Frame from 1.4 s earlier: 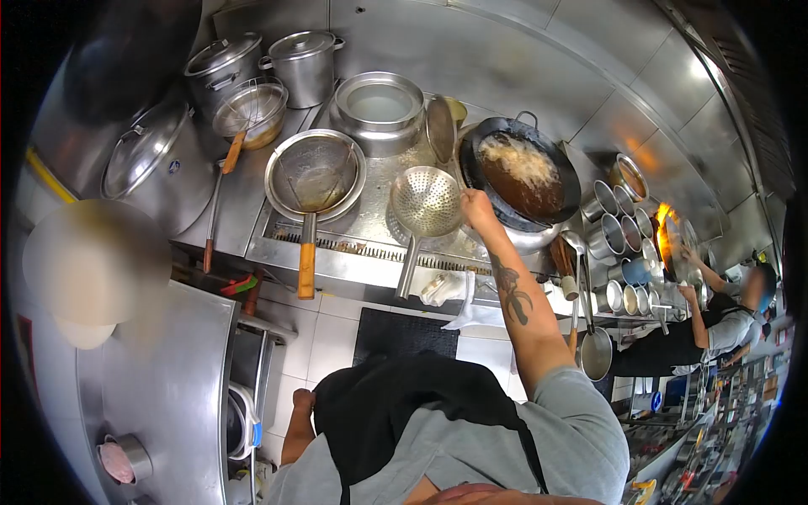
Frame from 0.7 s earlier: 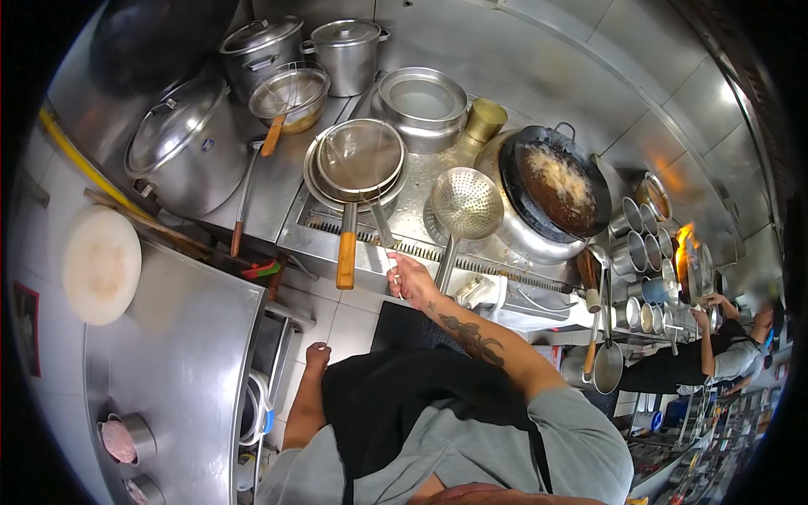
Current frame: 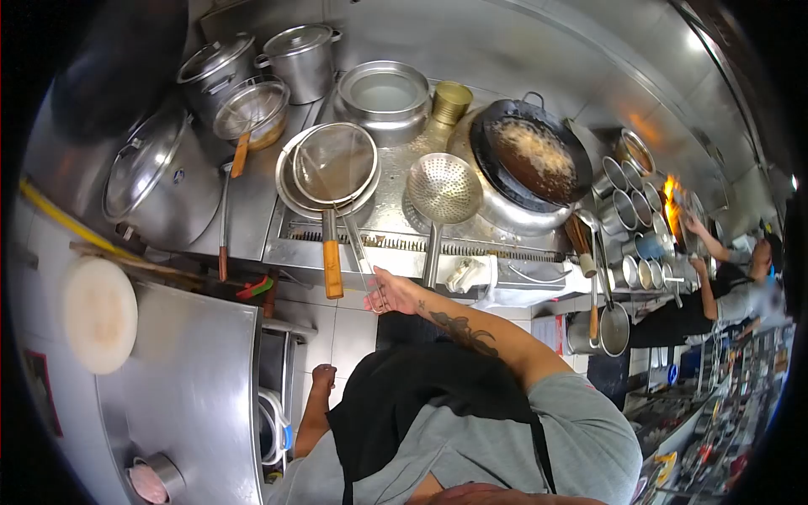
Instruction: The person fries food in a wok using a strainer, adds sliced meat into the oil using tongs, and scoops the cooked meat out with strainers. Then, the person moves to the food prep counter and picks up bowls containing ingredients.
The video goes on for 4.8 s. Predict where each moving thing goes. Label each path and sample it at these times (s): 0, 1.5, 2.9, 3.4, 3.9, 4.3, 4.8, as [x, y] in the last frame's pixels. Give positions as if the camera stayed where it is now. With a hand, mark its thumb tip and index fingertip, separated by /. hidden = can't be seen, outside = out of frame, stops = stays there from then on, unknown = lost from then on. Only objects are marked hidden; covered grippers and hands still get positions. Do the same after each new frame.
fine mesh skimmer with wire handle: [337, 168] hidden [334, 169] [334, 169] [441, 88] [600, 151] [553, 137]
mesh strainer with wooden handle: [327, 187] [327, 187] [327, 187] [328, 181] [329, 171] [426, 112] [487, 103]
left hand: [336, 369]/[333, 366] [458, 369]/[455, 368] [358, 345]/[363, 347] [325, 259]/[337, 258] [348, 269]/[343, 261] [450, 226]/[445, 207] [504, 183]/[500, 169]
right hand: [377, 267]/[368, 286] [546, 469]/[544, 458] [526, 374]/[518, 361] [375, 288]/[377, 285] [482, 227]/[474, 215] [611, 232]/[607, 224] [598, 211]/[593, 207]

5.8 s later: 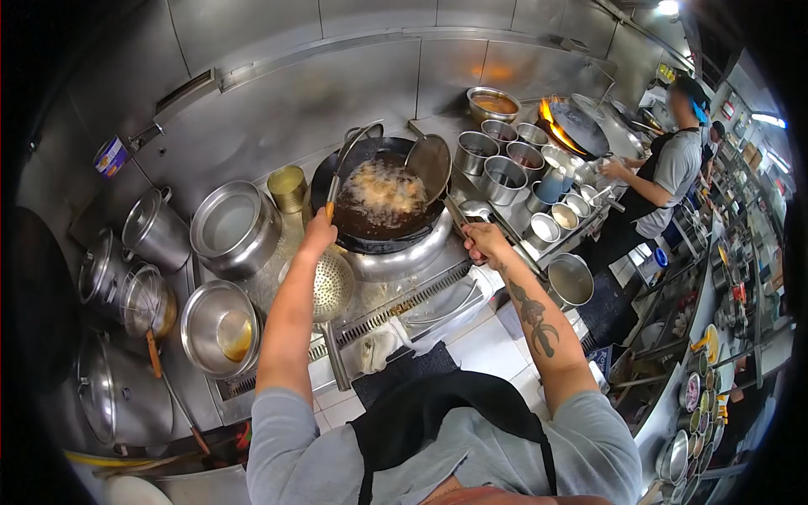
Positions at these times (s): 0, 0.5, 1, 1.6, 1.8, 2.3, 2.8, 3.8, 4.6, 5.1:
fine mesh skimmer with wire handle: [431, 170] [430, 169] [422, 167] [424, 173] [445, 158] [450, 138] [441, 147] [283, 221] [215, 325] [215, 325]
mesh strainer with wooden handle: [353, 158] [340, 160] [360, 167] [359, 175] [364, 174] [389, 201] [390, 220] stops
left hand: [329, 225]/[325, 208] [319, 230]/[318, 217] [332, 237]/[333, 228] [330, 247]/[332, 234] [341, 246]/[341, 239] [362, 275]/[354, 255] [378, 305]/[373, 279] [395, 372]/[374, 352] [346, 457]/[340, 447] [388, 427]/[385, 422]
right hand: [470, 230]/[464, 230] [478, 229]/[473, 231] [475, 225]/[469, 227] [502, 237]/[495, 236] [507, 231]/[499, 231] [507, 221]/[499, 220] [491, 220]/[485, 223] [377, 291]/[368, 291] [288, 407]/[289, 407] [528, 265]/[530, 259]

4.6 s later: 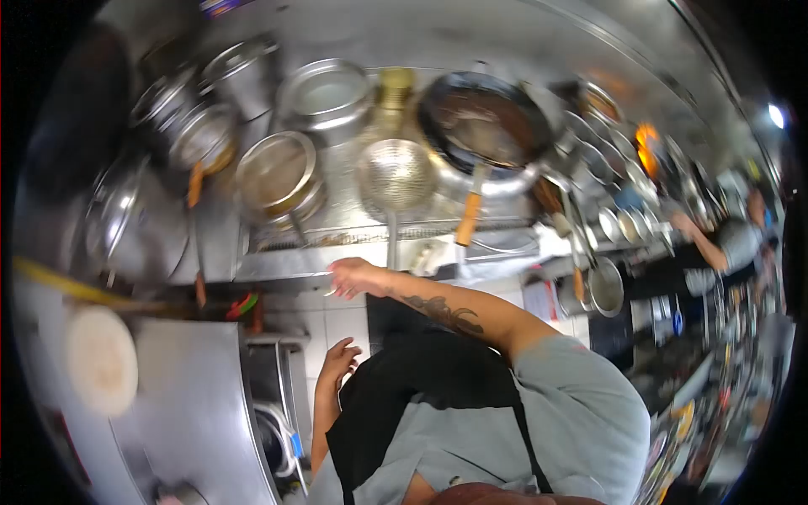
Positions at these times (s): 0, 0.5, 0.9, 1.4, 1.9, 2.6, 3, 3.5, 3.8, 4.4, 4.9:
long metal tongs: [605, 218] [610, 214] [618, 226] [663, 251] [671, 338] [634, 453] [599, 404] [438, 273] [549, 255] [562, 229] [560, 227]
left hand: [357, 351]/[353, 340] [411, 337]/[407, 332] [451, 329]/[445, 326] [460, 316]/[457, 311] [476, 331]/[474, 325] [582, 458]/[582, 451] [545, 367]/[541, 363] [403, 299]/[398, 297] [479, 289]/[477, 282] [509, 269]/[505, 264] [507, 265]/[504, 261]
right hand: [333, 271]/[330, 273] [588, 245]/[591, 242] [594, 253]/[596, 255] [633, 280]/[625, 280] [620, 344]/[608, 343] [564, 451]/[579, 438] [546, 405]/[562, 379] [556, 294]/[562, 282] [573, 277]/[582, 265] [557, 225]/[563, 217] [587, 217]/[583, 214]

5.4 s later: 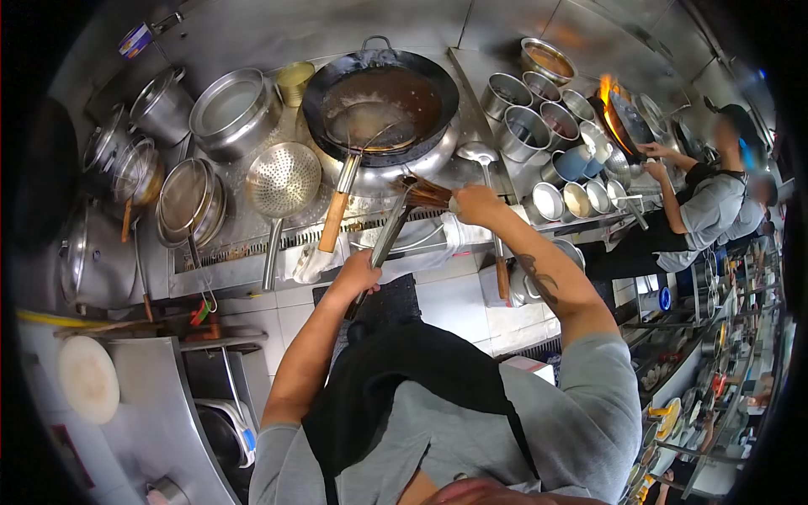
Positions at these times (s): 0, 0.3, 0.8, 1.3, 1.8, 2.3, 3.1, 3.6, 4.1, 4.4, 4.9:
bamboo wok brush: [432, 196] [442, 193] [459, 182] [432, 197] [449, 191] [455, 190] [422, 200] [433, 192] [470, 186] stops
left hand: [377, 269]/[379, 263] [382, 268]/[379, 264] [379, 270]/[371, 265] [376, 271]/[369, 264] [375, 272]/[365, 266] [379, 283]/[364, 267] [383, 272]/[373, 265] [380, 271]/[373, 265] [378, 276]/[371, 272] [383, 277]/[374, 276] [395, 284]/[390, 285]
right hand: [464, 206]/[463, 201] [475, 207]/[476, 204] [489, 206]/[492, 192] [466, 216]/[470, 211] [479, 208]/[481, 204] [486, 214]/[487, 200] [456, 213]/[457, 206] [463, 210]/[465, 205] [490, 206]/[499, 200] [488, 201]/[498, 204] [472, 213]/[481, 204]

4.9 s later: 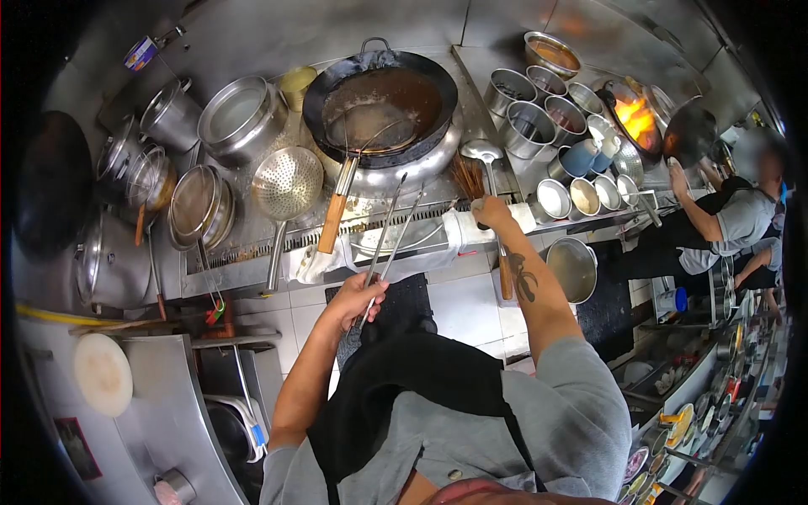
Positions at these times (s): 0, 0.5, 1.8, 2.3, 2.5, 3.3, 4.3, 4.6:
long metal tongs: [390, 242] [433, 240] outside outside outside [286, 326] [355, 68] [380, 82]
small steel bowl of sliced meat: hidden hidden outside outside outside [249, 253] [267, 146] [253, 159]
left hand: [387, 285]/[384, 286] [432, 308]/[434, 282] outside outside [485, 494]/[488, 493] [261, 262]/[263, 261] [271, 167]/[271, 168] [258, 182]/[258, 179]
right hand: [474, 212]/[484, 203] [418, 268]/[426, 261] outside outside outside [372, 409]/[352, 383] [419, 71]/[416, 63] [424, 79]/[427, 77]

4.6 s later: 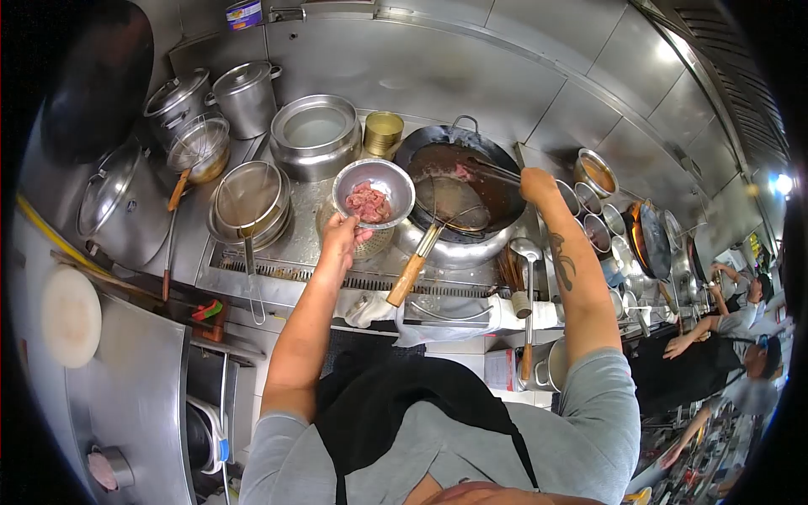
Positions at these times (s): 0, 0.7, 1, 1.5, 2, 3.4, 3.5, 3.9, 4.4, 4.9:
long metal tongs: [490, 172] [428, 161] [429, 165] [448, 137] [458, 150] [469, 162] [471, 152] [435, 146] [429, 155] [452, 150]
small steel bowl of sliced meat: [374, 194] [369, 161] [375, 161] [373, 162] [355, 171] [364, 162] [361, 162] [368, 153] [376, 153] [369, 159]
left hand: [357, 216]/[358, 212] [354, 186]/[356, 185] [361, 185]/[363, 183] [362, 181]/[364, 178] [345, 191]/[346, 191] [354, 180]/[356, 179] [353, 180]/[354, 179] [359, 173]/[357, 177] stops
right hand: [527, 185]/[528, 183] [499, 183]/[491, 160] [492, 182]/[485, 165] [509, 159]/[505, 148] [491, 167]/[497, 162] [498, 180]/[504, 174] [501, 174]/[508, 166] [491, 169]/[489, 146] [484, 169]/[482, 162] [500, 163]/[497, 159]

